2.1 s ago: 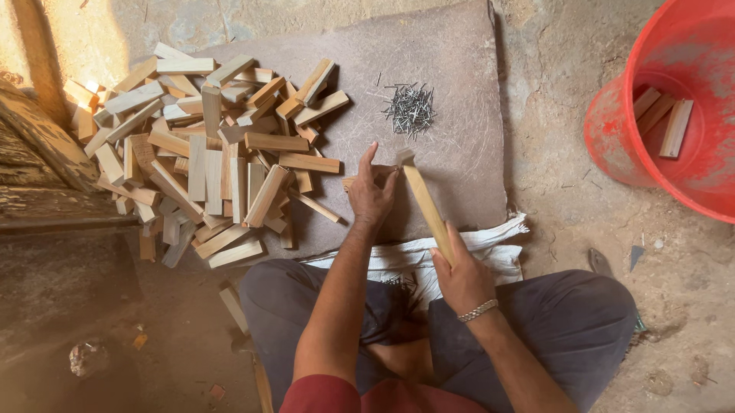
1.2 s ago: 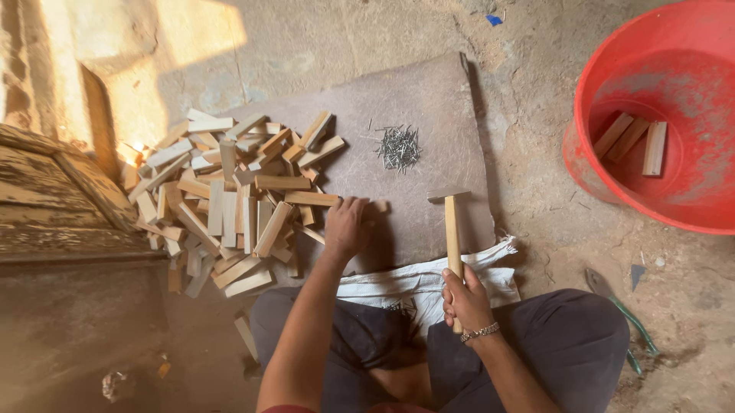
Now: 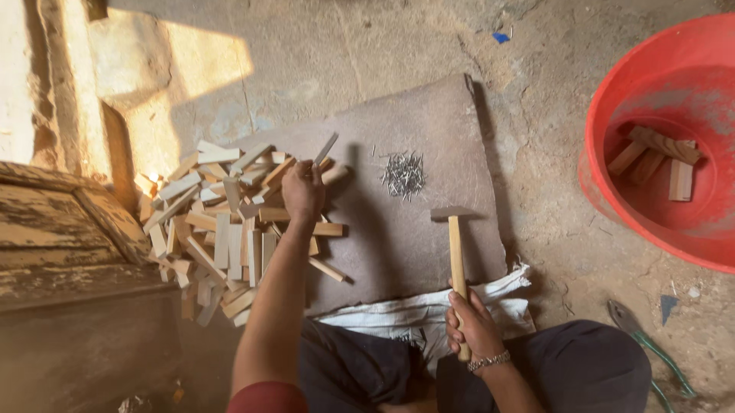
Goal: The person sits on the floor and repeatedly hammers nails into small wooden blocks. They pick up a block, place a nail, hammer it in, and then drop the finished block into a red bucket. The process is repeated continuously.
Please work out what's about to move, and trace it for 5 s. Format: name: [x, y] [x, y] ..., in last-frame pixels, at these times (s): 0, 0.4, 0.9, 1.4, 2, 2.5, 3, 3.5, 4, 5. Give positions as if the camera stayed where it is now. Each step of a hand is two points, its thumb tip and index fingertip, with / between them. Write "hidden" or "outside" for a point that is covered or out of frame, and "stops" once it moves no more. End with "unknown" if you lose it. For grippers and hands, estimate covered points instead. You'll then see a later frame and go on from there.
wooden-handled hammer: [457, 266] [464, 274] [468, 270] [467, 262] [443, 280] [460, 281] stops
pale wooden block: [323, 153] [402, 249] [392, 247] [392, 242] stops
left hand: [315, 169]/[318, 173] [377, 249]/[383, 258] [369, 245]/[361, 243] [403, 191]/[391, 194] [407, 187]/[399, 190] [388, 234]/[383, 233] [380, 248]/[373, 247] [387, 247]/[383, 249] [402, 265]/[405, 259] [375, 247]/[379, 243]
right hand: [453, 296]/[445, 287] [456, 300]/[452, 300] [459, 298]/[454, 290] [457, 294]/[454, 289] [443, 322]/[453, 302] [451, 314]/[450, 308] stops

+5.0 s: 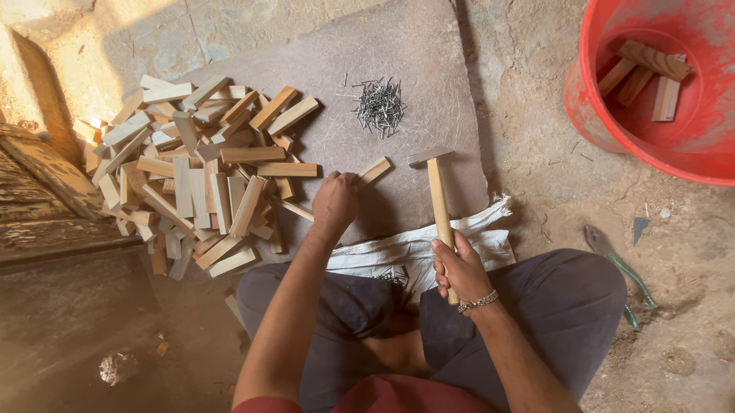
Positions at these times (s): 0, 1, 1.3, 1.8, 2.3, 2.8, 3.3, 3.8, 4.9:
wooden-handled hammer: [441, 210] [442, 211] [444, 210] [445, 208] [444, 205] [435, 203] [424, 195] [432, 189] [463, 205]
pale wooden block: [369, 176] [378, 192] [374, 167] [367, 167] [366, 168] [362, 167] [364, 167] [366, 169] [376, 173]
left hand: [350, 186]/[354, 182] [370, 197]/[369, 186] [364, 174]/[364, 163] [391, 157]/[393, 153] [389, 155]/[392, 151] [392, 156]/[394, 153] [397, 162]/[371, 132] [396, 165]/[366, 131] [366, 165]/[350, 160]
right hand: [433, 242]/[431, 243] [434, 243]/[433, 245] [435, 241]/[434, 244] [436, 239]/[435, 242] [435, 239]/[433, 238] [429, 239]/[438, 223] [426, 235]/[447, 205] [435, 236]/[457, 208] [450, 240]/[458, 224]

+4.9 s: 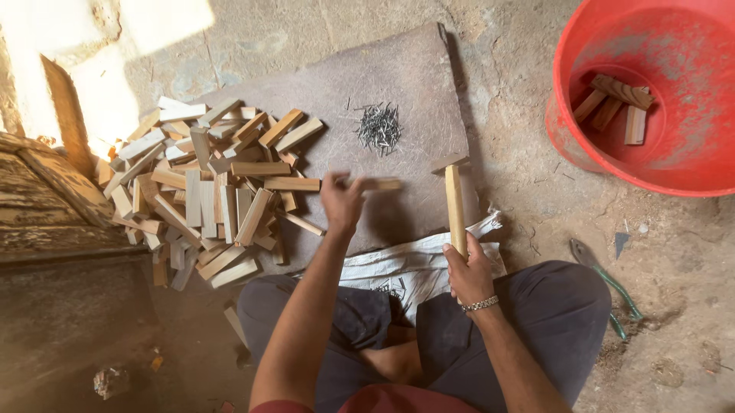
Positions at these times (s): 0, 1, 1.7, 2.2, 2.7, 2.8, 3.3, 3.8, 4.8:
wooden-handled hammer: [456, 213] [450, 203] [420, 214] [424, 208] [424, 210] [423, 211] [401, 209] [405, 201] [452, 239]
left hand: [365, 177]/[350, 172] [389, 142]/[387, 137] [365, 194]/[366, 190] [369, 176]/[370, 170] [373, 185]/[375, 177] [373, 183]/[375, 175] [377, 181]/[354, 155] [376, 181]/[350, 154] [386, 215]/[371, 199]
right hand: [444, 246]/[451, 233] [440, 238]/[451, 223] [421, 251]/[438, 227] [423, 247]/[436, 225] [422, 248]/[435, 225] [421, 247]/[434, 224] [411, 252]/[425, 221] [414, 245]/[429, 217] [398, 222]/[407, 201]

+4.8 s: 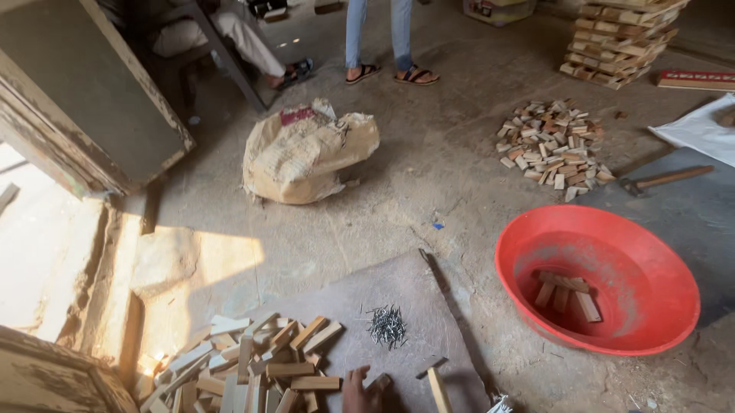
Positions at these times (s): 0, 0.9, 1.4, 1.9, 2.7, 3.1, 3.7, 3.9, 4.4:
wooden-handled hammer: [439, 392] hidden hidden hidden [441, 370] stops
left hand: [381, 378]/[367, 362] [460, 372]/[447, 354] unknown
right hand: [389, 378]/[396, 359] [407, 359]/[408, 348] [452, 335]/[453, 331] [488, 282]/[489, 282] [437, 389]/[431, 386] [437, 385]/[431, 382] [436, 388]/[431, 384] [435, 386]/[430, 382] [434, 382]/[428, 380]

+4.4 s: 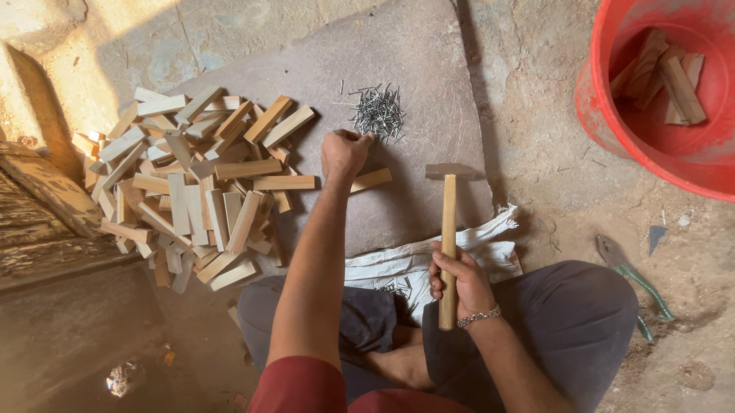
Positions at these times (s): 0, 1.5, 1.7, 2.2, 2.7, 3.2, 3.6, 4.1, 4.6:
wooden-handled hammer: [449, 235] [450, 238] [449, 239] [449, 238] [425, 210] [438, 203] [432, 210] [450, 242] [450, 245]
left hand: [370, 136]/[359, 144] [381, 168]/[384, 166] [383, 166]/[385, 165] [383, 171]/[384, 169] [391, 176]/[374, 151] [386, 178]/[365, 147] [379, 181]/[363, 150] [372, 138]/[369, 150] [380, 132]/[376, 140]
right hand: [439, 253]/[431, 246] [433, 259]/[433, 249] [434, 258]/[432, 248] [439, 252]/[439, 236] [424, 256]/[437, 219] [432, 255]/[447, 225] [432, 252]/[441, 214] [438, 260]/[459, 225] [437, 260]/[454, 224]

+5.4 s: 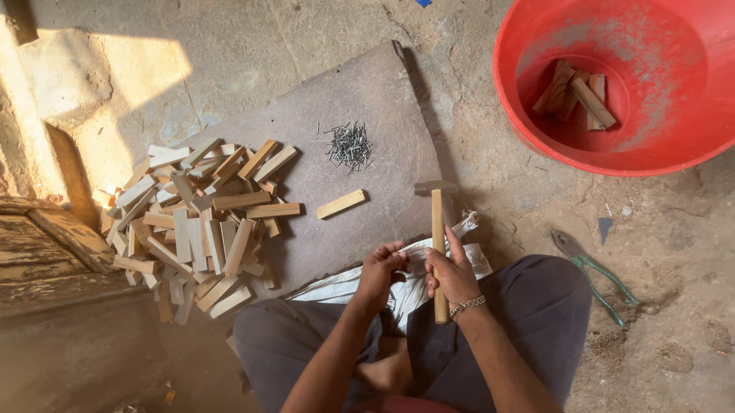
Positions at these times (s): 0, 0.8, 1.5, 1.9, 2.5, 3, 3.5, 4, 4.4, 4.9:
wooden-handled hammer: [439, 243] [444, 231] [426, 214] [424, 212] [433, 211] [441, 235] [426, 271] [441, 242] [424, 247] [434, 241]
yellowish wooden block: [341, 203] [341, 203] [341, 203] [341, 203] [341, 203] [341, 203] [341, 203] [340, 204] [358, 227] [353, 217]
left hand: [401, 253]/[403, 245] [401, 184]/[403, 178] [406, 186]/[384, 162] [407, 185]/[382, 160] [404, 184]/[384, 162] [386, 215]/[387, 208] [426, 198]/[432, 190] [340, 216]/[330, 204] [361, 225]/[343, 221] [356, 223]/[351, 211]
right hand: [427, 252]/[443, 225] [431, 250]/[453, 215] [427, 249]/[432, 213] [427, 249]/[432, 212] [431, 245]/[440, 210] [427, 253]/[447, 219] [409, 268]/[422, 234] [426, 254]/[445, 223] [412, 262]/[431, 228] [420, 255]/[441, 224]

